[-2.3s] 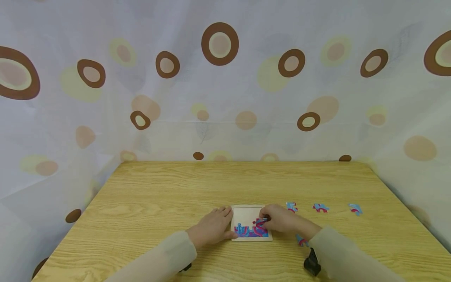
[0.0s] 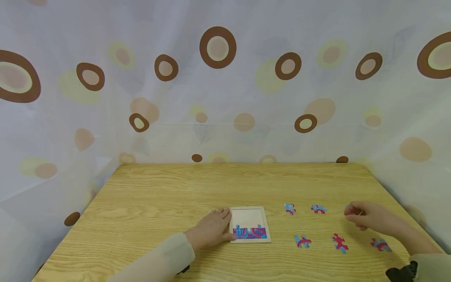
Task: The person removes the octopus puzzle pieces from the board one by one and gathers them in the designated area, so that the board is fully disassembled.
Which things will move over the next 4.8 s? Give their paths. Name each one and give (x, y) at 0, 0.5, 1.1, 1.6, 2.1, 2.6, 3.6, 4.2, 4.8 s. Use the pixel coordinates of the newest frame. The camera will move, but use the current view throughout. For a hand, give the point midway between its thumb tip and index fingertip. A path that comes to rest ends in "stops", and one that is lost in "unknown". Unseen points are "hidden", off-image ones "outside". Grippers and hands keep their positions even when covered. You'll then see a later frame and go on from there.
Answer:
blue and purple corner puzzle piece: (239, 233) (239, 233) (238, 233) (239, 232) (241, 230) (259, 233) (320, 281) stops
right hand: (344, 214) (268, 219) (243, 226) (244, 223) (246, 219) (265, 223) (324, 275) (321, 272) (275, 223)

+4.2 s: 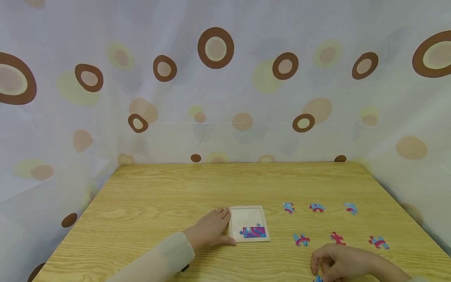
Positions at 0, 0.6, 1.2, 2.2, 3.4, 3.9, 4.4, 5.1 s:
purple swirl edge puzzle piece: (249, 232) (249, 232) (248, 231) (250, 230) (356, 273) (360, 276) (363, 279) (363, 279)
right hand: (319, 268) (274, 221) (256, 227) (257, 221) (359, 261) unknown

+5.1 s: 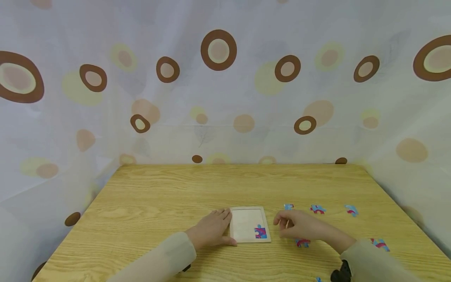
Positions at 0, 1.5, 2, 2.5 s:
purple and magenta corner puzzle piece: (261, 233) (263, 231) (330, 239) hidden
right hand: (281, 226) (268, 219) (329, 227) unknown

